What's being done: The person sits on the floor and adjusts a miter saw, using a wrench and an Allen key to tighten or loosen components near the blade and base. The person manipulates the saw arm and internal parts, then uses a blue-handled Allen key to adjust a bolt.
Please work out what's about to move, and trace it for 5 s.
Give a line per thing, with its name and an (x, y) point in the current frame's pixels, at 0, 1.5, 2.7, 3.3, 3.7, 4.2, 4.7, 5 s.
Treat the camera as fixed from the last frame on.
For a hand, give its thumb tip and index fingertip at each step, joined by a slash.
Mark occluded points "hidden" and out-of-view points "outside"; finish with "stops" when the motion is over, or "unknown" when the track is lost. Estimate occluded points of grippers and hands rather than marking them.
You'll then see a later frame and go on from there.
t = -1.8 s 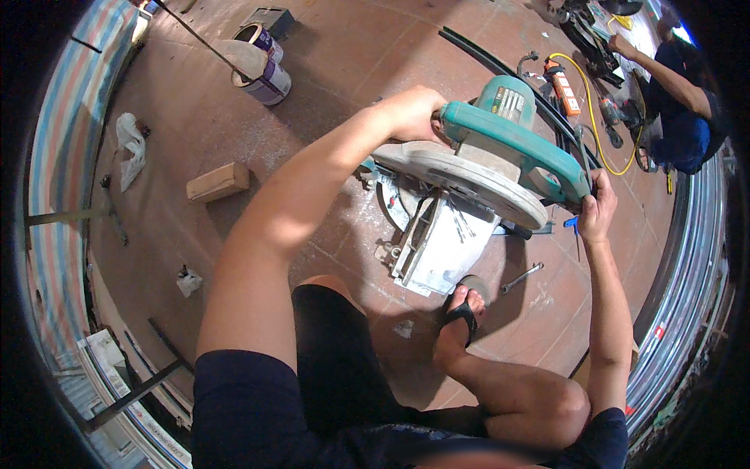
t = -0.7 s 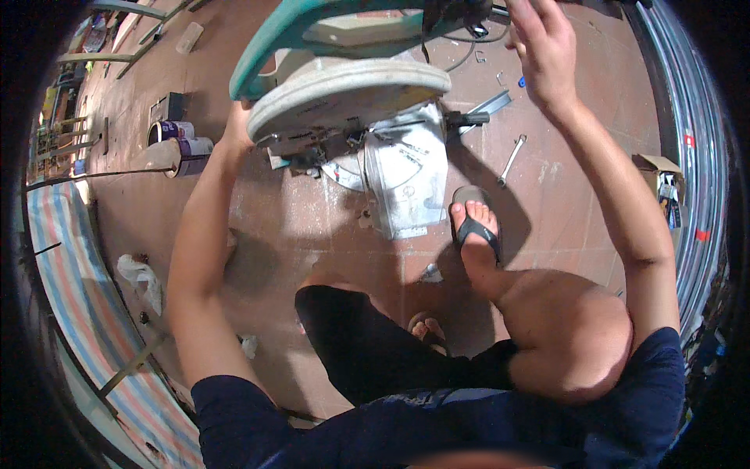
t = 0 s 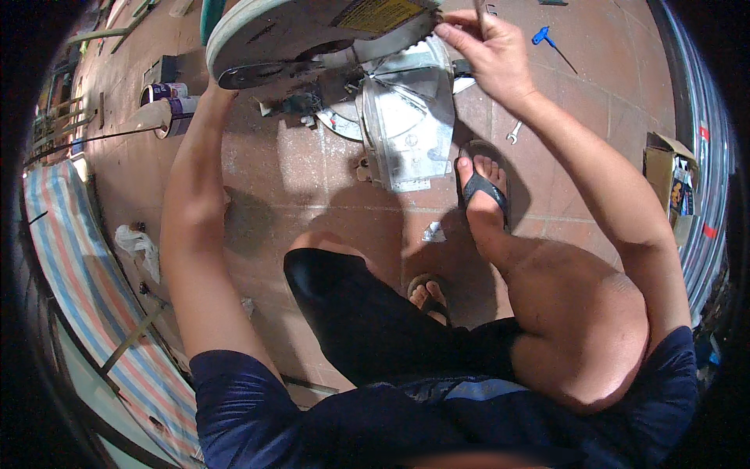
teal and silver miter saw: (346, 59) (351, 54) (333, 58) (346, 62) (341, 55) (345, 60) (372, 62) (372, 56)
silver combination wrench: (480, 19) (520, 158) (481, 8) outside (523, 60) (522, 95) stops
left hand: (248, 18)/(261, 17) (237, 19)/(250, 18) (234, 28)/(248, 28) (236, 37)/(249, 37) (240, 31)/(252, 31) (241, 32)/(252, 32) (251, 27)/(262, 26) (252, 27)/(263, 27)
right hand: (437, 30)/(437, 21) (522, 178)/(523, 178) (436, 26)/(427, 5) (431, 28)/(433, 15) (516, 88)/(517, 78) (554, 0)/outside outside outside

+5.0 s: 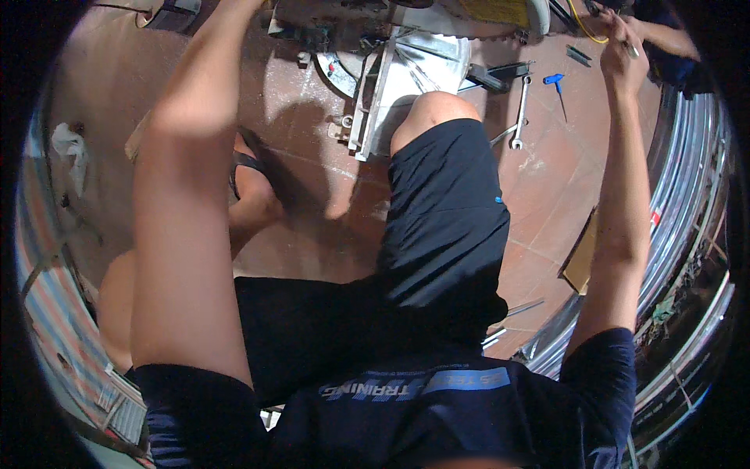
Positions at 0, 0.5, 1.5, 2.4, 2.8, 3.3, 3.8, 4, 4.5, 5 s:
silver combination wrench: (627, 45) (524, 100) (472, 39) (481, 35) (479, 26) (483, 19) (474, 48) (469, 43) stops
right hand: (612, 21)/(607, 12) (561, 78)/(534, 92) (497, 49)/(487, 49) (508, 43)/(497, 38) (474, 18)/(475, 12) (450, 12)/(456, 4) (515, 60)/(491, 55) (506, 58)/(485, 52) (494, 51)/(481, 46) (496, 53)/(480, 46)

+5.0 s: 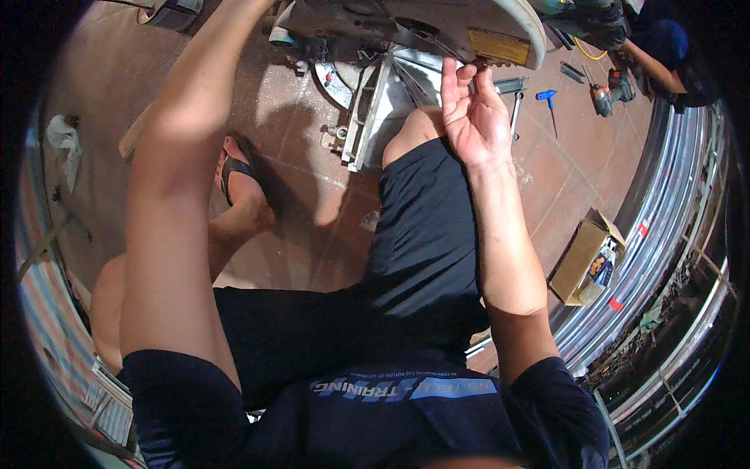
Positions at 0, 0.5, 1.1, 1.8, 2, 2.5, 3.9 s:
silver combination wrench: (463, 59) (463, 58) (479, 61) (485, 63) (490, 66) (489, 57) (420, 13)
right hand: (491, 71)/(477, 64) (496, 70)/(484, 65) (509, 71)/(495, 60) (508, 66)/(492, 53) (512, 69)/(497, 55) (491, 43)/(487, 45) outside

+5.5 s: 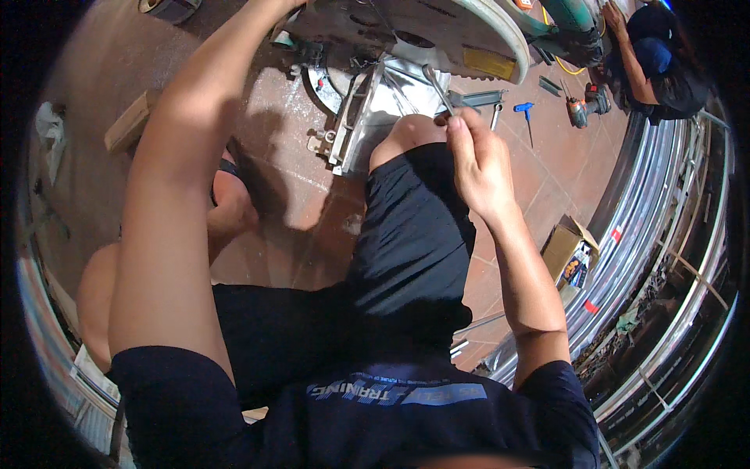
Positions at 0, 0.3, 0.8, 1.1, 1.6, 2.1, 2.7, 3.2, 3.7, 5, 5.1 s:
teal and silver miter saw: (401, 47) (400, 45) (398, 46) (398, 43) (399, 40) (404, 43) (402, 42) (404, 53) (393, 35) (368, 27) (370, 28)
silver combination wrench: (445, 101) (438, 78) (431, 68) (434, 64) (433, 55) (435, 60) (436, 60) (457, 135) (429, 86) (367, 49) (366, 43)
right hand: (451, 125)/(449, 128) (443, 93)/(442, 88) (432, 76)/(435, 77) (436, 69)/(444, 73) (430, 62)/(437, 73) (440, 64)/(430, 79) (437, 64)/(439, 81) (461, 124)/(467, 149) (427, 102)/(399, 113) (358, 53)/(346, 46) (363, 48)/(352, 43)

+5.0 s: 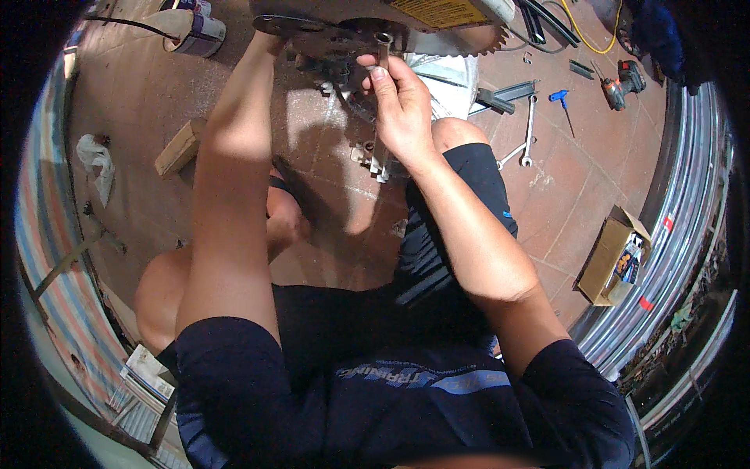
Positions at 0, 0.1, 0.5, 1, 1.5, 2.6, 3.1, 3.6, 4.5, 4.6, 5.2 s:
teal and silver miter saw: (387, 41) (388, 42) (411, 53) (415, 50) (424, 52) (426, 49) (412, 50) (414, 49) (427, 58) stops
silver combination wrench: (384, 66) (382, 60) (409, 61) (442, 66) (465, 70) (450, 64) (443, 56) (447, 57) (453, 74) (451, 71) (445, 70)
right hand: (376, 71)/(364, 65) (379, 66)/(369, 62) (402, 64)/(398, 66) (448, 76)/(456, 81) (478, 85)/(479, 77) (444, 69)/(456, 83) (438, 68)/(452, 82) (444, 63)/(468, 80) (453, 73)/(462, 106) (449, 71)/(455, 103) (445, 71)/(450, 103)

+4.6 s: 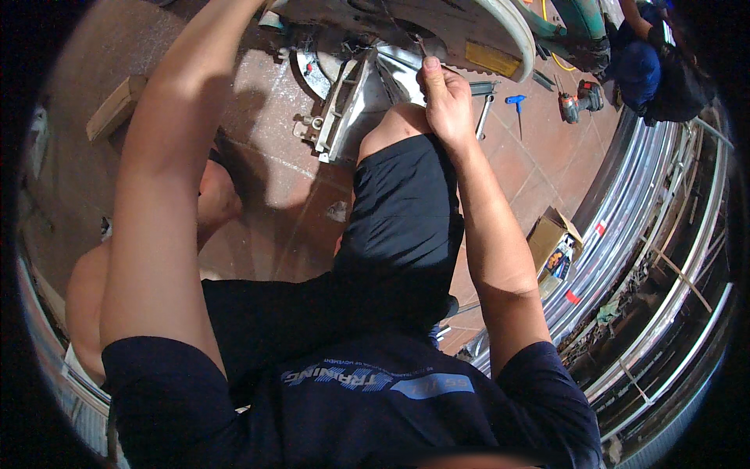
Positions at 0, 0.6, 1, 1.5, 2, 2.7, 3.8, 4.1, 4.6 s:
silver combination wrench: (425, 59) (419, 56) (418, 52) (421, 53) (423, 50) (428, 62) (431, 52) (422, 91) (491, 123)
right hand: (425, 58)/(420, 91) (420, 58)/(414, 89) (420, 54)/(423, 80) (423, 53)/(423, 82) (420, 51)/(435, 79) (432, 59)/(425, 71) (440, 54)/(440, 77) (425, 103)/(426, 124) (484, 119)/(466, 107)

